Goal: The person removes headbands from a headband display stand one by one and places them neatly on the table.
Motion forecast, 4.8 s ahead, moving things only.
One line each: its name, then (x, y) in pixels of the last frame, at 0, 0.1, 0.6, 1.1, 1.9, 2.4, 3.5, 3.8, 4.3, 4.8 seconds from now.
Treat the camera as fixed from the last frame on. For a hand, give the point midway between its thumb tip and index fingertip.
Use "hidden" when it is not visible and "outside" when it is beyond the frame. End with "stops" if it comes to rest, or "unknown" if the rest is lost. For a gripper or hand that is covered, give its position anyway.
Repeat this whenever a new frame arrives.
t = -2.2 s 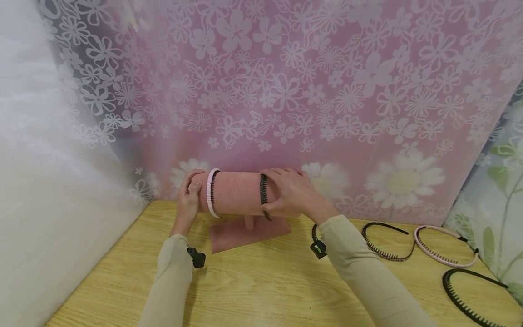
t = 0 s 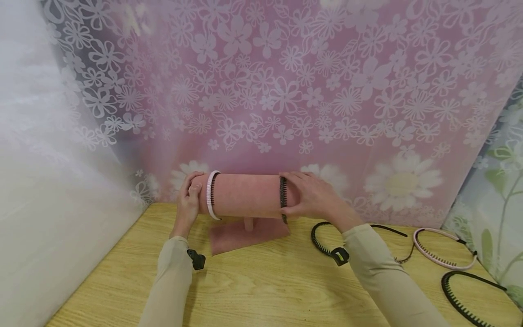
black toothed headband: (283, 195) (284, 195) (289, 195) (294, 195) (296, 193) (295, 192) (316, 194) (326, 199) (340, 209) (353, 223)
right hand: (286, 192) (287, 192) (291, 192) (296, 192) (301, 195) (303, 199) (323, 209) (332, 215) (343, 227) (355, 241)

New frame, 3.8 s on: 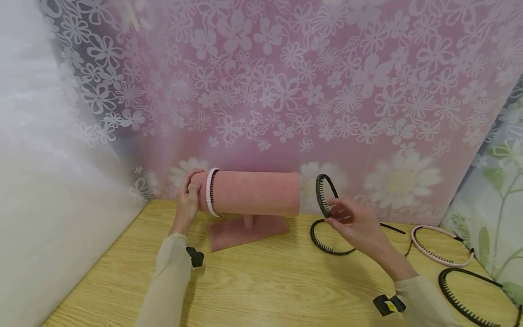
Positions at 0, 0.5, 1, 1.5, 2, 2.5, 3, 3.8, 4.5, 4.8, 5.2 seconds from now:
black toothed headband: (326, 197) (339, 207) (353, 221) (364, 234) (376, 250) (386, 266) (395, 277) (401, 287) stops
right hand: (331, 213) (342, 225) (354, 239) (364, 252) (377, 269) (390, 286) (401, 298) (408, 309) (407, 306) (405, 294) (403, 278)

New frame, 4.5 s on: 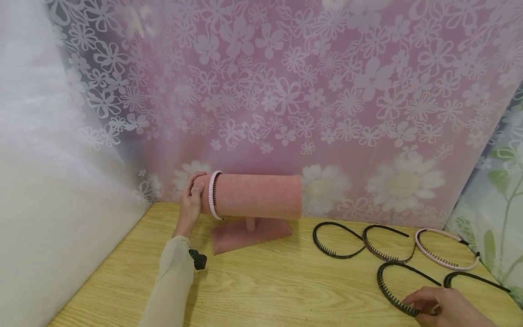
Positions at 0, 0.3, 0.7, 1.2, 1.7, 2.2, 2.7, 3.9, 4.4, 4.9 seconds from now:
right hand: (411, 309) (408, 297) (406, 281) (393, 266) (380, 249) (365, 227) (350, 211) (314, 190) (297, 183) (281, 179)

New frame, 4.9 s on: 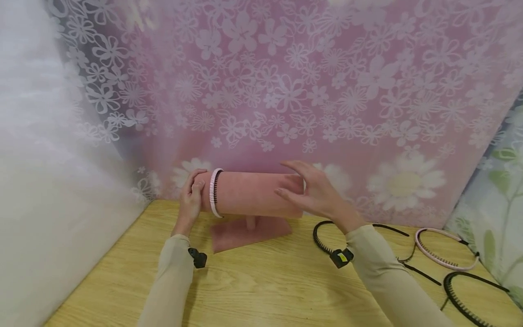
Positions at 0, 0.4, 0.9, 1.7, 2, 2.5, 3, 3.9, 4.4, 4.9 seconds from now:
pale pink headband with black teeth: (214, 193) (214, 193) (214, 193) (214, 193) (214, 193) (214, 192) (214, 192) (220, 192) (220, 193) (225, 193)
right hand: (283, 177) (269, 175) (255, 173) (233, 172) (228, 172) (223, 175) (220, 179) (225, 182) (225, 182) (230, 182)

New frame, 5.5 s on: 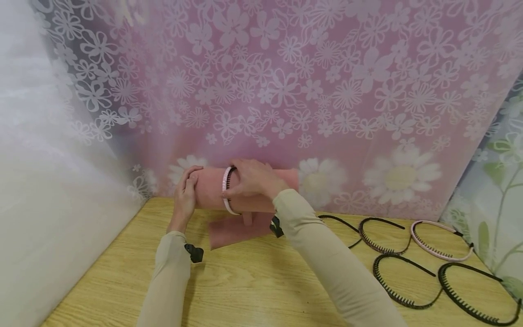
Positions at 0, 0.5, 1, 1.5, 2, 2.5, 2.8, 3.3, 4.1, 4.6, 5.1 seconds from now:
pale pink headband with black teeth: (228, 190) (234, 190) (240, 190) (248, 190) (254, 190) (259, 191) (261, 191) (267, 191) (275, 192) (278, 191) (282, 192)
right hand: (232, 181) (238, 181) (244, 181) (252, 183) (259, 183) (263, 183) (265, 183) (271, 183) (279, 184) (282, 184) (285, 185)

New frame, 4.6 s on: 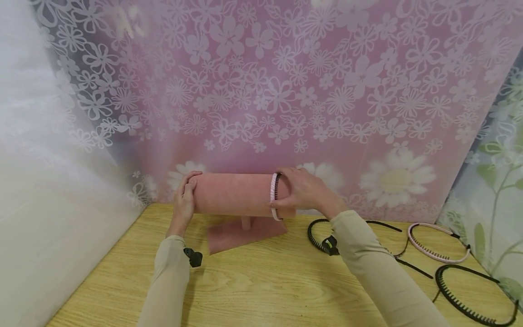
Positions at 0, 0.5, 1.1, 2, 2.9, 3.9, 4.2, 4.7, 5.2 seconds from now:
pale pink headband with black teeth: (275, 195) (279, 196) (283, 196) (289, 196) (290, 187) (297, 187) (308, 188) (327, 200) (337, 218)
right hand: (278, 188) (282, 189) (286, 189) (291, 188) (297, 191) (309, 200) (317, 204) (331, 219) (334, 237)

